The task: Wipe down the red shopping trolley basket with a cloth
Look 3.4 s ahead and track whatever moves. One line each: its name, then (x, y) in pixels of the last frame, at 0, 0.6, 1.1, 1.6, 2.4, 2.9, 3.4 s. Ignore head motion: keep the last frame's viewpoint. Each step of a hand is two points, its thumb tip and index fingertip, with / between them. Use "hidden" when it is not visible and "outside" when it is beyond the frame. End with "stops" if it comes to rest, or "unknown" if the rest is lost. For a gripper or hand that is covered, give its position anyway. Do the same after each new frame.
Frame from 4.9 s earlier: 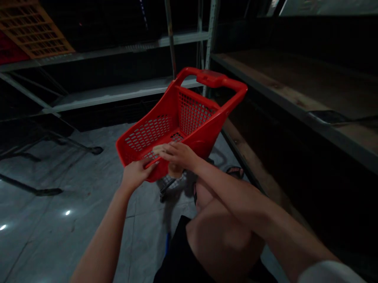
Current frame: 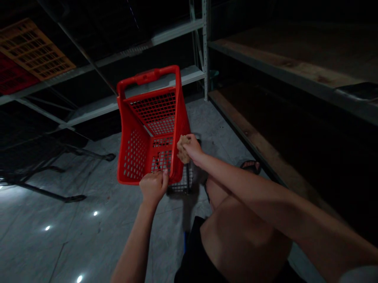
red shopping trolley: (154, 132) (149, 140) (147, 142) (147, 129) (151, 127) (145, 122) (145, 127)
tan cloth: (184, 149) (170, 177) (173, 153) (177, 158) (190, 144) (184, 149) (179, 153)
left hand: (165, 171)/(163, 179) (151, 190)/(151, 199) (144, 195)/(147, 202) (167, 155)/(165, 163) (186, 147)/(181, 151) (152, 154)/(145, 156) (172, 154)/(166, 156)
right hand: (181, 144)/(183, 139) (168, 172)/(169, 165) (171, 155)/(172, 150) (176, 162)/(178, 156) (188, 147)/(187, 143) unknown

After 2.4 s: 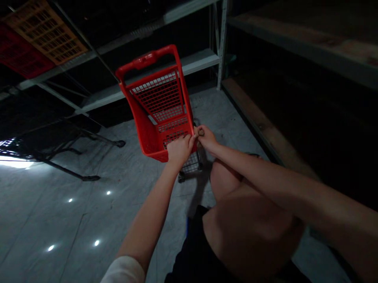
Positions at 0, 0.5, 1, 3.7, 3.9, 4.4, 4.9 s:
red shopping trolley: (161, 114) (155, 109) (155, 114) (124, 143) (123, 145) stops
tan cloth: (199, 134) (193, 139) (187, 143) (185, 157) (184, 145) (186, 161) (182, 153)
left hand: (195, 137)/(189, 141) (160, 142)/(154, 143) (181, 143)/(174, 144) (179, 148)/(185, 148) (179, 151)/(183, 150) unknown

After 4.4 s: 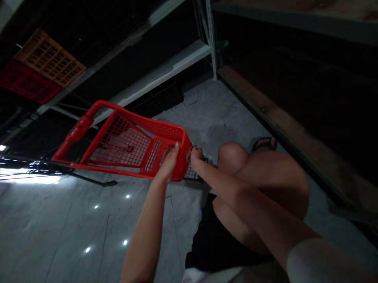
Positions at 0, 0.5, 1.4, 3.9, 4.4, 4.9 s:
red shopping trolley: (127, 148) (127, 149) (123, 141) (150, 142) (144, 143) (146, 145)
tan cloth: (190, 155) (184, 148) (169, 160) (202, 116) (197, 123) (191, 132)
right hand: (192, 148)/(191, 150) (189, 138)/(186, 139) (172, 150)/(176, 150) (200, 114)/(203, 111) unknown

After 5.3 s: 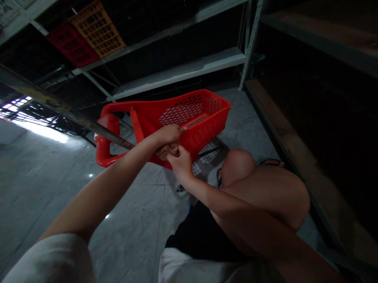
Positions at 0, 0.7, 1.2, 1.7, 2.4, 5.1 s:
red shopping trolley: (168, 126) (164, 129) (162, 130) (161, 132) (159, 135) (160, 126)
tan cloth: (168, 151) (176, 142) (229, 114) (168, 150) (228, 127) (198, 136)
left hand: (185, 129)/(179, 136) (181, 134)/(176, 145) (178, 133)/(173, 142) unknown
right hand: (165, 155)/(165, 150) (178, 150)/(172, 148) (228, 121)/(230, 114) (168, 154)/(168, 150) (220, 130)/(224, 129) (201, 127)/(200, 127)

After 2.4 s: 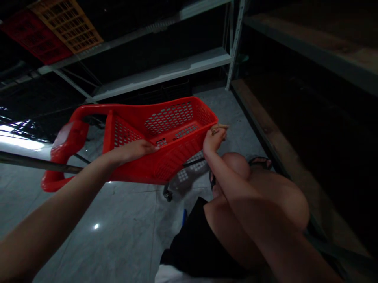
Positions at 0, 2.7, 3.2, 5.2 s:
red shopping trolley: (145, 141) (146, 131) (147, 133) (142, 127)
tan cloth: (218, 129) (189, 139) (220, 121) (176, 127)
left hand: (158, 148)/(155, 159) (165, 130)/(161, 137) (161, 136)/(158, 141) (152, 151)/(161, 148)
right hand: (210, 132)/(214, 131) (191, 129)/(190, 129) (216, 122)/(218, 119) (173, 131)/(174, 126)

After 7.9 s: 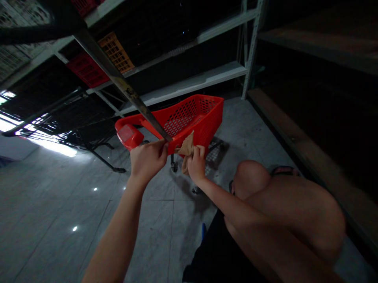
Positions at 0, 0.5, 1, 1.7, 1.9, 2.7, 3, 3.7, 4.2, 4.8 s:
red shopping trolley: (174, 127) (177, 122) (178, 122) (179, 129) (179, 127) (182, 122) (180, 124) (194, 126) stops
tan cloth: (187, 149) (190, 147) (191, 137) (191, 137) (191, 137) (199, 130) (199, 120) (212, 106) (227, 110) (226, 92)
left hand: (166, 144)/(165, 147) (176, 135)/(172, 138) (172, 138)/(169, 142) (164, 142)/(163, 146) (166, 143)/(165, 146) (192, 133)/(190, 141) (161, 133)/(168, 137) (192, 114)/(195, 113) (184, 124)/(178, 132) (186, 126)/(180, 133)
right hand: (191, 156)/(188, 150) (191, 155)/(193, 150) (184, 142)/(182, 139) unknown

